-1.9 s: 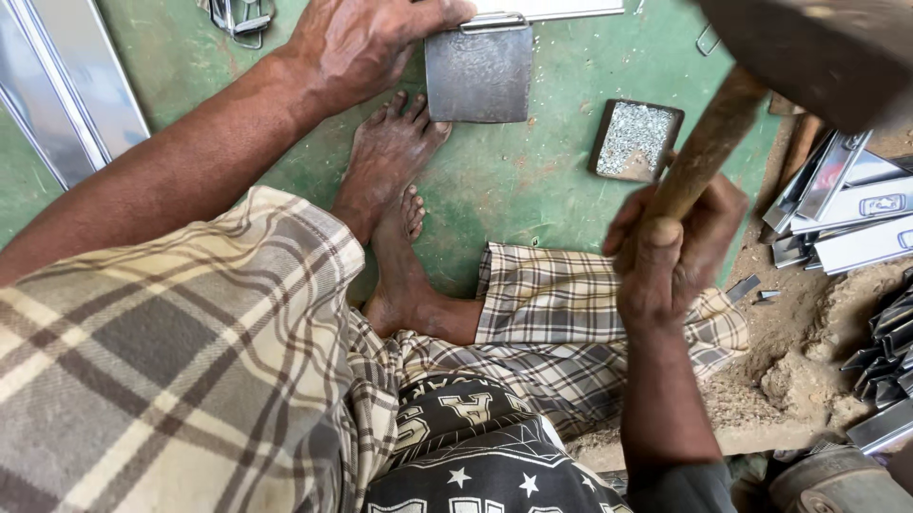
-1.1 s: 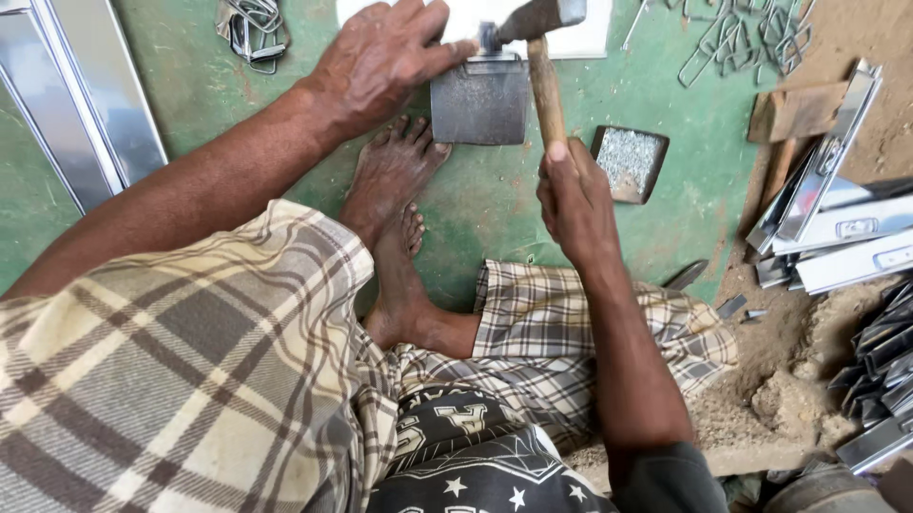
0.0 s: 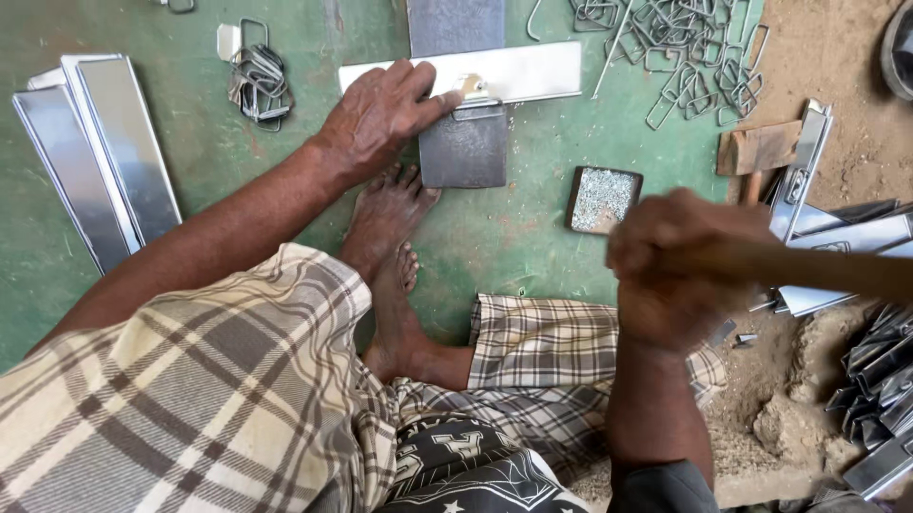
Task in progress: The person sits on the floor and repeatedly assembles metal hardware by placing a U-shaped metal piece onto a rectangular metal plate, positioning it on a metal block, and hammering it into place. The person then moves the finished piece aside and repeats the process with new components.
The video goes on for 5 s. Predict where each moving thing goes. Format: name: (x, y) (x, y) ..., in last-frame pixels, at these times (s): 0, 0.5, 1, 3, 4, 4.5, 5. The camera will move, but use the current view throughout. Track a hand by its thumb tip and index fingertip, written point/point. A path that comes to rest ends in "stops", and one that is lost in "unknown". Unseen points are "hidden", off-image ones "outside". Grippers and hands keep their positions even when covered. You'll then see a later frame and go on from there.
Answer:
wooden-handled hammer: (813, 268) (552, 213) (529, 270) (603, 197) (570, 151) (754, 273) (806, 304)
rectangular metal plate: (464, 78) (462, 78) (463, 74) (484, 94) (459, 81) (473, 67) (476, 67)
wire loop handle with metal tab: (476, 104) (476, 103) (469, 100) (483, 100) (481, 97) (490, 87) (491, 89)
left hand: (426, 111)/(458, 87) (421, 113)/(454, 89) (413, 107)/(451, 84) (407, 97)/(431, 97) (417, 111)/(436, 92) (423, 112)/(446, 86) (424, 113)/(448, 86)
right hand: (708, 297)/(644, 257) (558, 244)/(558, 255) (586, 215)/(591, 196) (574, 268)/(589, 234) (552, 192)/(565, 194) (599, 244)/(582, 226) (770, 342)/(716, 265)

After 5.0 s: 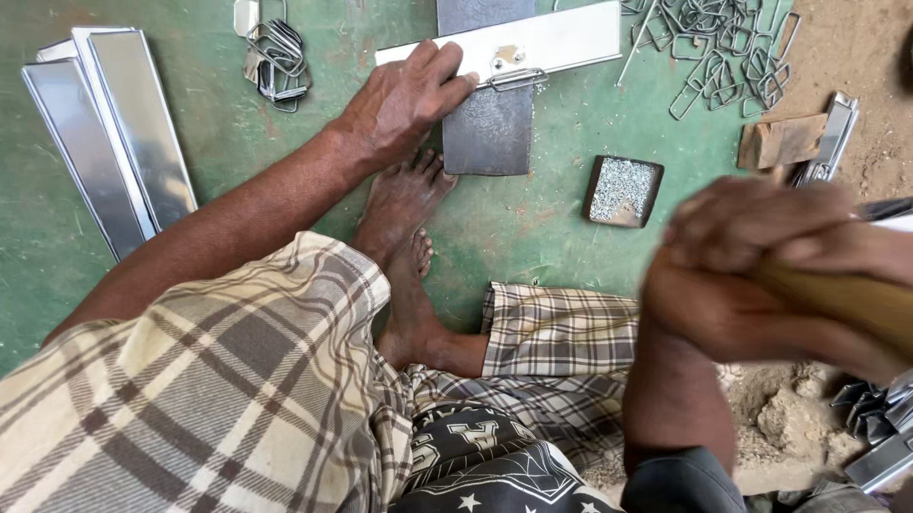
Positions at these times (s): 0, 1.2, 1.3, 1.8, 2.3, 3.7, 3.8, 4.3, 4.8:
wooden-handled hammer: (849, 302) hidden hidden (571, 176) stops
rectangular metal plate: (499, 50) (593, 156) (598, 133) (598, 190) (606, 219) hidden hidden hidden hidden
rectangular metal plate: (140, 128) (140, 128) (140, 128) (145, 118) hidden (501, 56) (473, 88) (481, 83) (496, 71)
wire loop handle with metal tab: (514, 73) (600, 165) (595, 141) (602, 181) (613, 212) hidden hidden hidden hidden
wire loop handle with metal tab: (254, 16) (254, 16) (254, 16) (254, 16) hidden hidden (260, 6) (391, 54) (511, 98)
left hand: (443, 97)/(469, 68) (521, 202)/(557, 182) (510, 213)/(540, 179) (202, 172)/(114, 132) (426, 176)/(420, 175) outside (250, 2)/outside (276, 32)/outside (489, 84)/(494, 78)
right hand: (808, 340)/(755, 260) (583, 141)/(562, 108) (568, 124)/(553, 106) (570, 220)/(578, 193) (589, 244)/(596, 220) (476, 121)/(476, 80) (469, 136)/(460, 107) (481, 124)/(481, 102) (513, 109)/(519, 70)

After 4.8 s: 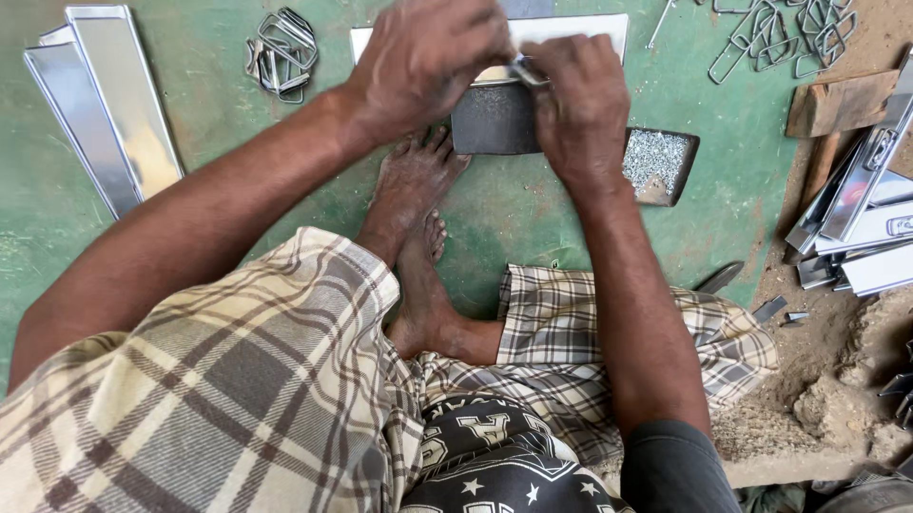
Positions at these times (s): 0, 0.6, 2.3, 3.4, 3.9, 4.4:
wooden-handled hammer: (590, 154) (590, 154) (590, 154) hidden (578, 163) (585, 186)
rectangular metal plate: (506, 38) (494, 53) (506, 51) hidden hidden hidden
wire loop handle with metal tab: (525, 68) (489, 77) (501, 72) hidden hidden hidden
left hand: (501, 53)/(507, 46) (470, 87)/(482, 62) (453, 67)/(489, 48) unknown
right hand: (529, 80)/(535, 35) (517, 93)/(511, 68) (617, 138)/(636, 122) (525, 98)/(524, 93) (573, 164)/(590, 147) (590, 203)/(585, 223)

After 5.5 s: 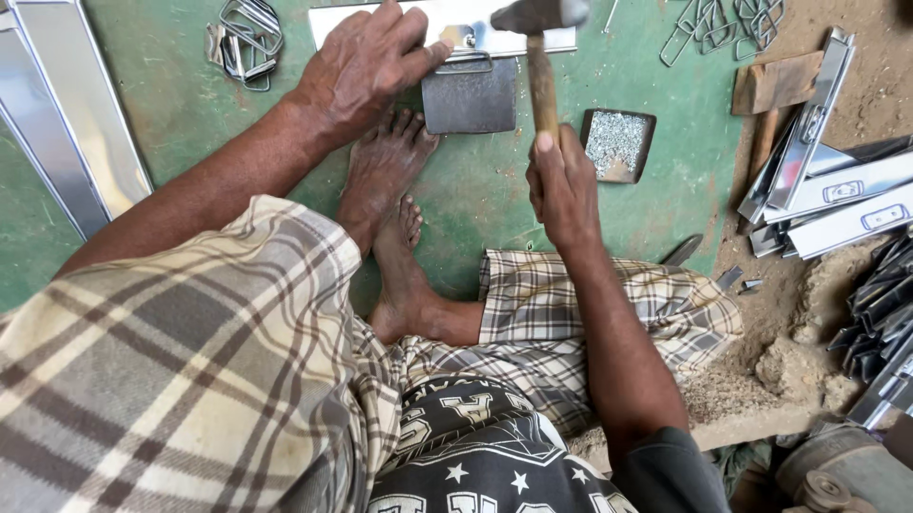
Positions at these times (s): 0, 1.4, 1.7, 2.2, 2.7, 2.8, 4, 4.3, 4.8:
wooden-handled hammer: (542, 83) (559, 101) (551, 211) (540, 225) (540, 225) (540, 225) (522, 108) (685, 143) (595, 132)
rectangular metal plate: (445, 29) (455, 27) (456, 25) (464, 31) (476, 39) (468, 38) stops
wire loop handle with metal tab: (461, 56) (470, 55) (470, 55) (473, 58) (485, 46) (487, 36) (481, 67) stops
left hand: (430, 63)/(456, 30) (426, 66)/(458, 30) (422, 71)/(454, 35) (417, 67)/(438, 47) (419, 65)/(441, 52) (415, 67)/(444, 48) (420, 91)/(432, 65) (415, 98)/(435, 65) (414, 116)/(435, 68)
right hand: (541, 134)/(535, 157) (553, 142)/(548, 165) (559, 244)/(575, 244) (598, 154)/(605, 145) (525, 128)/(528, 126) (490, 115)/(494, 110) (532, 161)/(530, 166) (615, 219)/(579, 191) (572, 206)/(553, 195)

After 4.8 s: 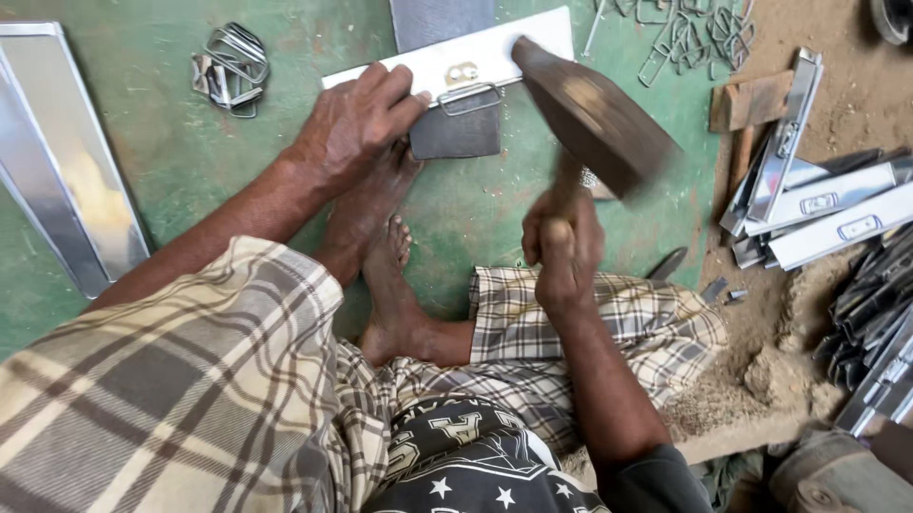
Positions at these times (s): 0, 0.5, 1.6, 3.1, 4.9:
wooden-handled hammer: (578, 157) (566, 157) (766, 277) (542, 172) (542, 172)
rectangular metal plate: (449, 64) (450, 67) (452, 43) (613, 88) hidden
rectangular metal plate: (71, 145) (71, 145) (71, 145) (71, 145) outside
wire loop handle with metal tab: (466, 91) (466, 92) (465, 69) (618, 78) hidden
left hand: (401, 139)/(421, 94) (401, 125)/(418, 89) (400, 98)/(419, 68) (259, 121)/(205, 74) (285, 25)/(341, 6)
right hand: (559, 228)/(540, 216) (553, 197)/(551, 198) (621, 203)/(598, 189) (601, 103)/(604, 80) (594, 197)/(615, 160)

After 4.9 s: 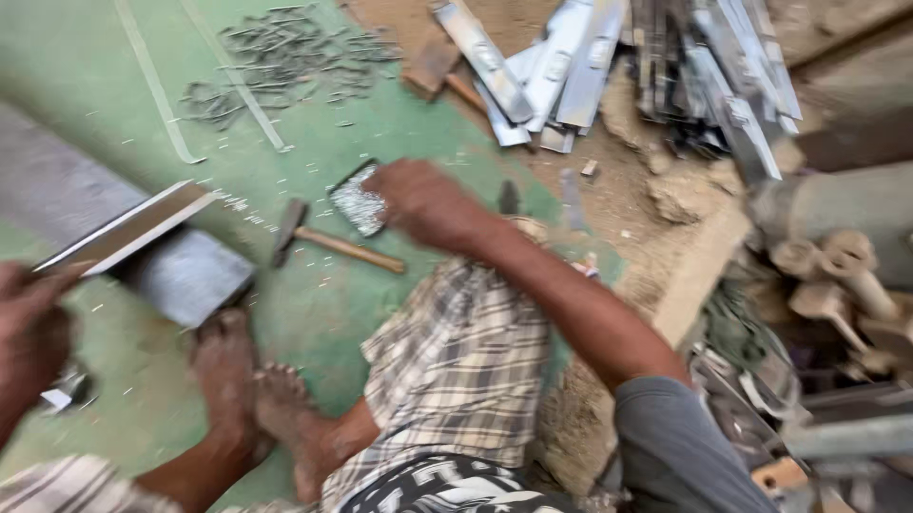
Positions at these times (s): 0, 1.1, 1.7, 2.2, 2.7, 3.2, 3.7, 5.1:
rectangular metal plate: (126, 234) (134, 279) (146, 270) (143, 256) (139, 271) (149, 273) (157, 253) (150, 257)
wire loop handle with metal tab: hidden (4, 296) (192, 278) (190, 255) (181, 262) (189, 264) (185, 257) (191, 255)
left hand: (85, 317)/(108, 274) (15, 270)/(6, 270) (188, 285)/(168, 261) (186, 310)/(162, 280) unknown
right hand: (392, 218)/(377, 184) (235, 266)/(200, 238) (247, 265)/(211, 265) (246, 235)/(206, 242) (231, 236)/(195, 244) (236, 233)/(195, 243) (307, 202)/(287, 184) (260, 247)/(241, 251)

